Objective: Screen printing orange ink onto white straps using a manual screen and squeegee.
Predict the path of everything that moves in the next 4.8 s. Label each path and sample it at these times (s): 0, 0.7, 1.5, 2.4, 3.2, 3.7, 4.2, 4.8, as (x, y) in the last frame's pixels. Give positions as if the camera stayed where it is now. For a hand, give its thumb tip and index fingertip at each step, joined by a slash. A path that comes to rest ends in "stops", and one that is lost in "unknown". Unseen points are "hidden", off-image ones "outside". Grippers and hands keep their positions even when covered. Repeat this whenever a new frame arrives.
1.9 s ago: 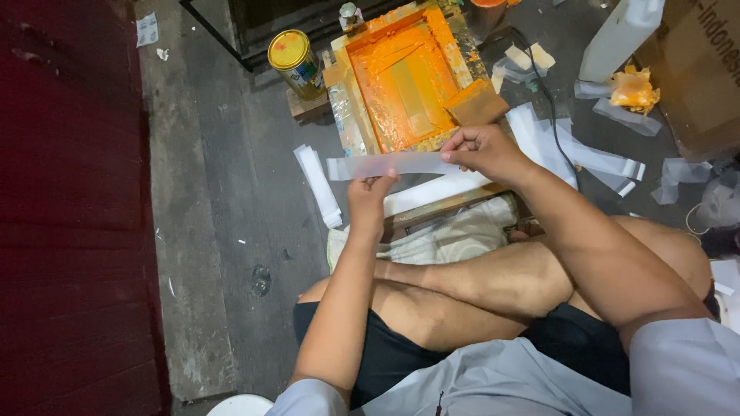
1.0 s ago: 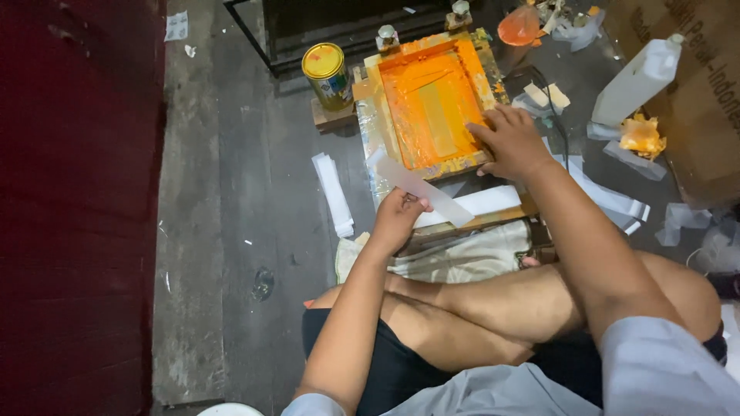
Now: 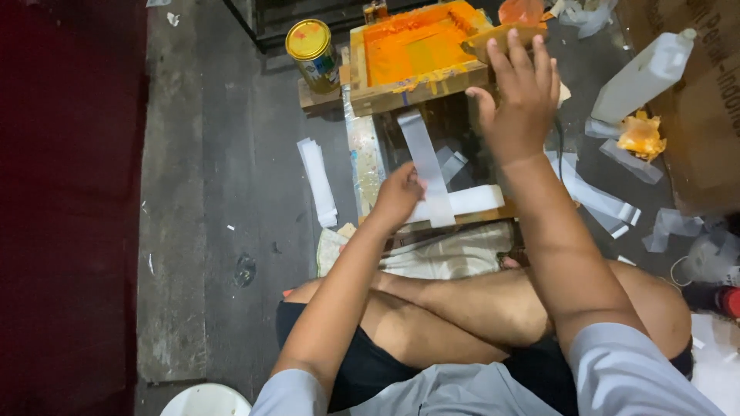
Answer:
translucent white strap: (427, 169) (423, 152) (429, 148) (430, 147) (430, 147) (433, 148) (431, 143) (433, 151)
wooden squeegee: (504, 42) (501, 44) (502, 46) (502, 45) (497, 58) (495, 61) (495, 64) (494, 70)
left hand: (416, 188)/(427, 170) (449, 210)/(429, 207) (459, 207)/(435, 175) (458, 206)/(434, 172) (456, 204)/(437, 173) (458, 208)/(439, 173) (462, 208)/(436, 165) (409, 152)/(365, 121)
right hand: (474, 87)/(490, 42) (473, 91)/(488, 47) (471, 92)/(487, 50) (474, 95)/(488, 51) (471, 108)/(484, 67) (468, 108)/(482, 71) (467, 112)/(486, 71) (468, 121)/(487, 73)

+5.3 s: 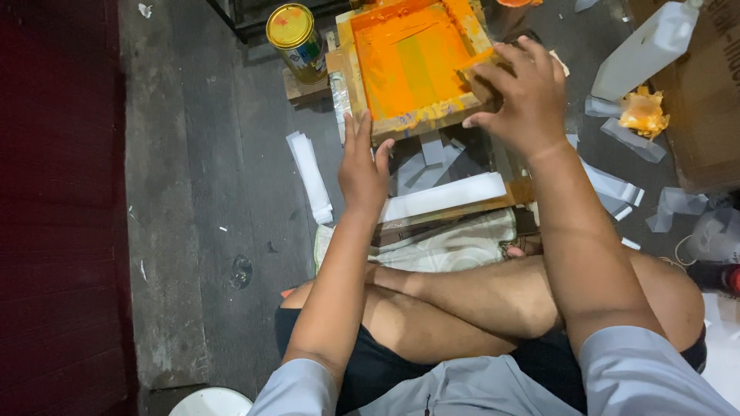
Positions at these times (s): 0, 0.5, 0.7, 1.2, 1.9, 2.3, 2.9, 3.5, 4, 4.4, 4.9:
wooden printing screen with orange ink: (414, 62) (415, 81) stops
wooden squeegee: (487, 72) (484, 104) (483, 107) (486, 109) (494, 118) (476, 112) (406, 56) (411, 104) (422, 139) (404, 78) (414, 110)
left hand: (390, 144)/(365, 113) (390, 173)/(382, 141) (396, 173)/(386, 147) (392, 173)/(391, 153) (384, 187)/(366, 160) (377, 171)/(356, 143) (368, 165)/(351, 137) (363, 163)/(351, 140) (368, 164)/(356, 142) (369, 164)/(355, 137) (375, 169)/(355, 138)
right hand: (469, 128)/(476, 69) (467, 157)/(457, 102) (464, 157)/(451, 110) (468, 157)/(454, 112) (468, 153)/(466, 112) (457, 121)/(455, 110) (388, 60)/(390, 51) (402, 118)/(394, 94) (410, 152)/(414, 145) (394, 88)/(392, 81) (395, 108)/(396, 91)

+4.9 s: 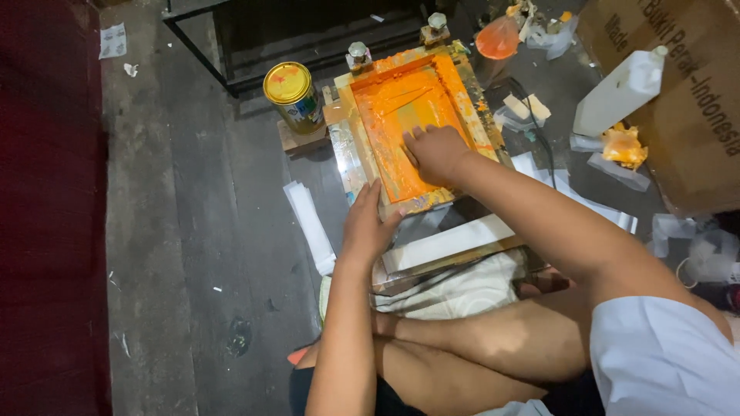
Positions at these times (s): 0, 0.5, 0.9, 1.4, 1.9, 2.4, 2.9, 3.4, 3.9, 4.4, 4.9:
wooden squeegee: (429, 153) (446, 173) (421, 121) (422, 136) (445, 180) (418, 125) (435, 167) (431, 143) (422, 136) (447, 176) (423, 111)
right hand: (412, 152)/(409, 136) (438, 184)/(431, 173) (407, 127)/(409, 125) (412, 152)/(411, 141) (436, 192)/(435, 186) (406, 132)/(404, 131) (437, 181)/(430, 179) (422, 151)/(419, 151) (417, 153)/(409, 145) (440, 188)/(435, 188) (412, 119)/(415, 120)

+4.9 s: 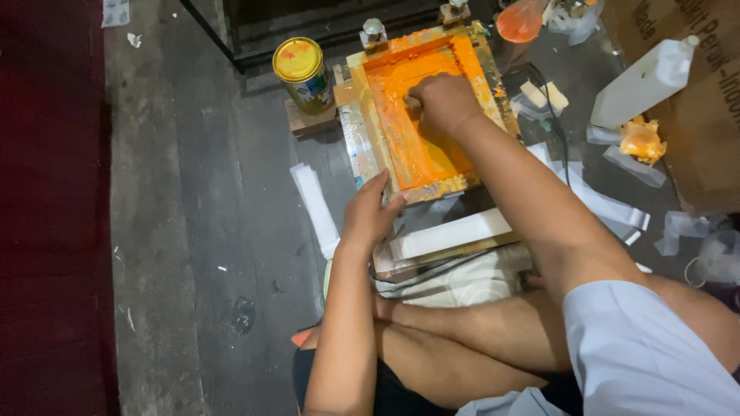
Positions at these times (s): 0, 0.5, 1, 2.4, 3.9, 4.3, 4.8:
wooden squeegee: (434, 102) (457, 171) (422, 101) (414, 116) (461, 182) (525, 147) (509, 162)
left hand: (403, 200)/(384, 174) (404, 199)/(384, 175) (403, 201)/(382, 175) (401, 202)/(385, 177) (403, 204)/(385, 177) (404, 210)/(387, 192) (403, 212)/(390, 194)
right hand: (421, 109)/(424, 110) (451, 189)/(448, 183) (416, 109)/(412, 110) (417, 127)/(408, 129) (453, 190)/(445, 186) (525, 165)/(500, 133) (489, 196)/(475, 152)

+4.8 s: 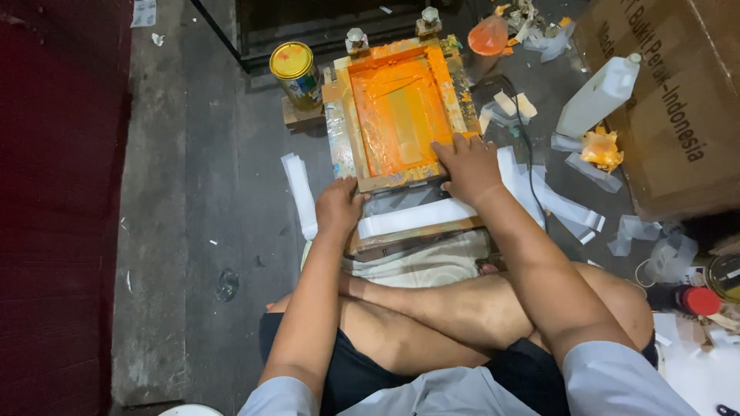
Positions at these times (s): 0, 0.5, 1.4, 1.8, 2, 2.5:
wooden printing screen with orange ink: (400, 116) (402, 112) (403, 92) stops
wooden squeegee: (465, 153) (462, 147) (467, 95) stops
left hand: (366, 196)/(355, 179) (367, 192)/(355, 177) (436, 218)/(427, 186) (436, 215)/(426, 197) (436, 215)/(427, 197) (419, 203)/(420, 192)
right hand: (447, 185)/(434, 143) (445, 174)/(433, 142) (452, 127)/(457, 94) stops

